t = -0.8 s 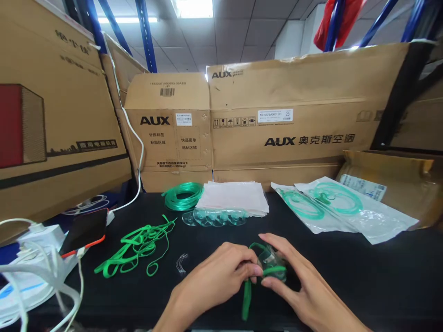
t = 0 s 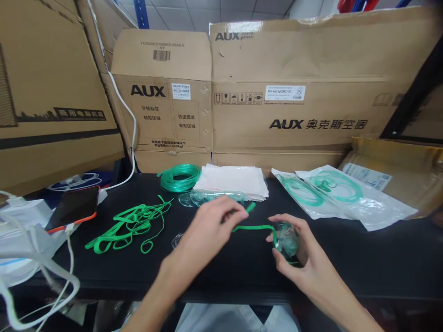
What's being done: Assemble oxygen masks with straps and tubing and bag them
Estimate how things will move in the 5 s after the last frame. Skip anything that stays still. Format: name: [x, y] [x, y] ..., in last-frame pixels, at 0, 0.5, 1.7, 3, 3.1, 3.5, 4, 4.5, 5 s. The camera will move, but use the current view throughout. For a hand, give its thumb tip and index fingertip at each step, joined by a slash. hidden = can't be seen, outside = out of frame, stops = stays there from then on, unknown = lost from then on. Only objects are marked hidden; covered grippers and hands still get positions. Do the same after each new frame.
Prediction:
clear green oxygen mask: [287, 241] [285, 248] [289, 235] [276, 246] [277, 244] [280, 238] [279, 239] [279, 239] [281, 243]
green elastic strap: [249, 221] [260, 272] [148, 234] stops
metal nose clip: hidden hidden hidden [271, 243] [273, 240] [275, 233] stops
left hand: [244, 214]/[246, 219] [268, 243]/[265, 248] [154, 192]/[145, 189] [268, 238]/[278, 240] [271, 236]/[274, 233] [277, 241]/[279, 246] [278, 238]/[279, 245] [278, 237]/[279, 242] [280, 236]/[276, 229]
right hand: [275, 248]/[277, 220] [279, 246]/[267, 229] [280, 235]/[281, 213] [272, 244]/[265, 223] [273, 241]/[267, 222] [275, 236]/[271, 222] [274, 242]/[268, 221] [276, 239]/[268, 223] [277, 235]/[269, 224]

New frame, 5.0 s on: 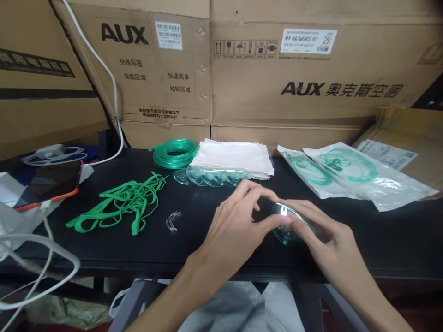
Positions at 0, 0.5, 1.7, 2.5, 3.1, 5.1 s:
clear green oxygen mask: [290, 224] [287, 222] [284, 224] [271, 177] [252, 181] [250, 180]
metal nose clip: [283, 212] [271, 213] [174, 221] hidden hidden hidden
left hand: [290, 217]/[285, 209] [277, 224]/[283, 205] [188, 229]/[194, 208] [233, 179]/[235, 167] [234, 177]/[237, 171] [303, 216]/[305, 216]
right hand: [285, 216]/[276, 203] [280, 226]/[277, 206] [280, 220]/[271, 213] [267, 180]/[268, 169] [249, 184]/[246, 174] [309, 173]/[310, 167]

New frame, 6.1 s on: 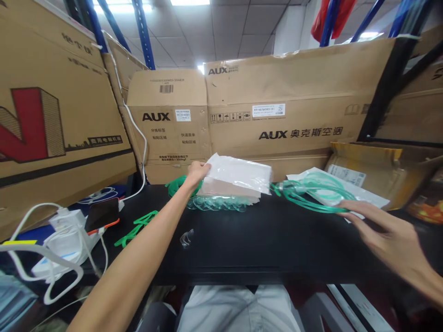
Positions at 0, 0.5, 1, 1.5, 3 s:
white and clear plastic bag: [249, 189] [234, 184] [234, 183] [235, 182] [231, 184]
coiled green tubing: [317, 196] [305, 234] [256, 233] [253, 235] [255, 238]
clear green oxygen mask: [278, 189] [265, 229] [235, 223] [235, 224] [239, 234]
green elastic strap: [282, 187] [270, 219] [235, 216] [235, 216] [240, 237]
right hand: [344, 217]/[337, 212] [336, 244]/[328, 242] [288, 247]/[272, 243] [258, 222]/[250, 219] [243, 239]/[244, 236]

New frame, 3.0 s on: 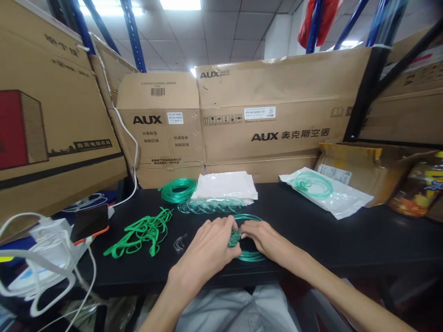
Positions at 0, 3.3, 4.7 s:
coiled green tubing: [249, 239] [181, 188] [181, 188]
clear green oxygen mask: [233, 236] [210, 228] [264, 227]
green elastic strap: [235, 239] [209, 221] [233, 206]
left hand: [232, 246]/[235, 238] [207, 221]/[208, 216] [214, 188]/[216, 196]
right hand: [238, 241]/[239, 237] [269, 249]/[261, 238] [261, 219]/[260, 217]

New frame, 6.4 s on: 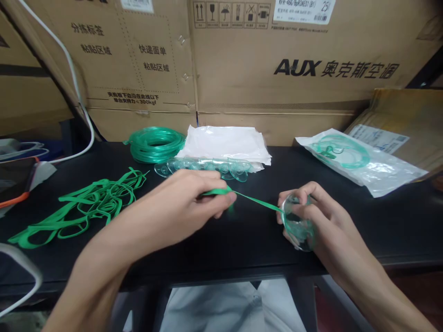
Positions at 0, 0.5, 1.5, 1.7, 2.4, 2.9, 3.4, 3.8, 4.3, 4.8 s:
clear green oxygen mask: [299, 221] [290, 228] [268, 227] [269, 226] [265, 221] [275, 227] [275, 226] [273, 207] [277, 208] [274, 214]
green elastic strap: [232, 194] [267, 196] [239, 164] [180, 172] [104, 181] hidden hidden hidden hidden hidden
left hand: [233, 195]/[211, 215] [273, 198]/[263, 223] [243, 168]/[257, 184] unknown
right hand: [289, 200]/[301, 208] [279, 207]/[276, 201] [261, 236]/[249, 227] [261, 239]/[253, 232] [260, 236]/[250, 228] [260, 231]/[266, 198] [264, 234]/[268, 190] [280, 213]/[270, 195] [277, 215]/[269, 188] [276, 215]/[266, 195]

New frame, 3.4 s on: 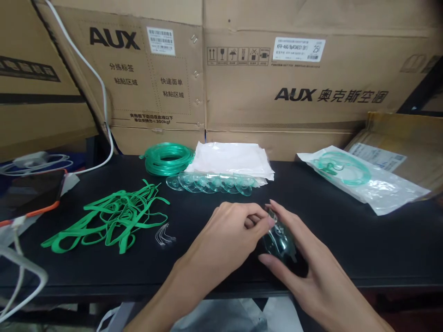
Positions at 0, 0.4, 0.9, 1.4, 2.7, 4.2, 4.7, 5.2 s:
clear green oxygen mask: [278, 240] [277, 222] [279, 222] [277, 228] [277, 232] [270, 237] [269, 202] [261, 181]
metal nose clip: [273, 222] [273, 222] [274, 221] [273, 228] [274, 222] [161, 236] hidden hidden
left hand: [274, 219]/[277, 232] [283, 214]/[289, 226] [269, 211]/[276, 236] [271, 226]/[279, 229] [275, 231]/[284, 220] [170, 244]/[176, 226] [224, 195]/[227, 182] [239, 188]/[240, 178]
right hand: [268, 247]/[271, 205] [283, 227]/[273, 209] [280, 229]/[272, 203] [279, 229]/[270, 209] [278, 226]/[273, 219] [269, 232]/[258, 228] [271, 207]/[262, 193] [267, 182]/[259, 173]

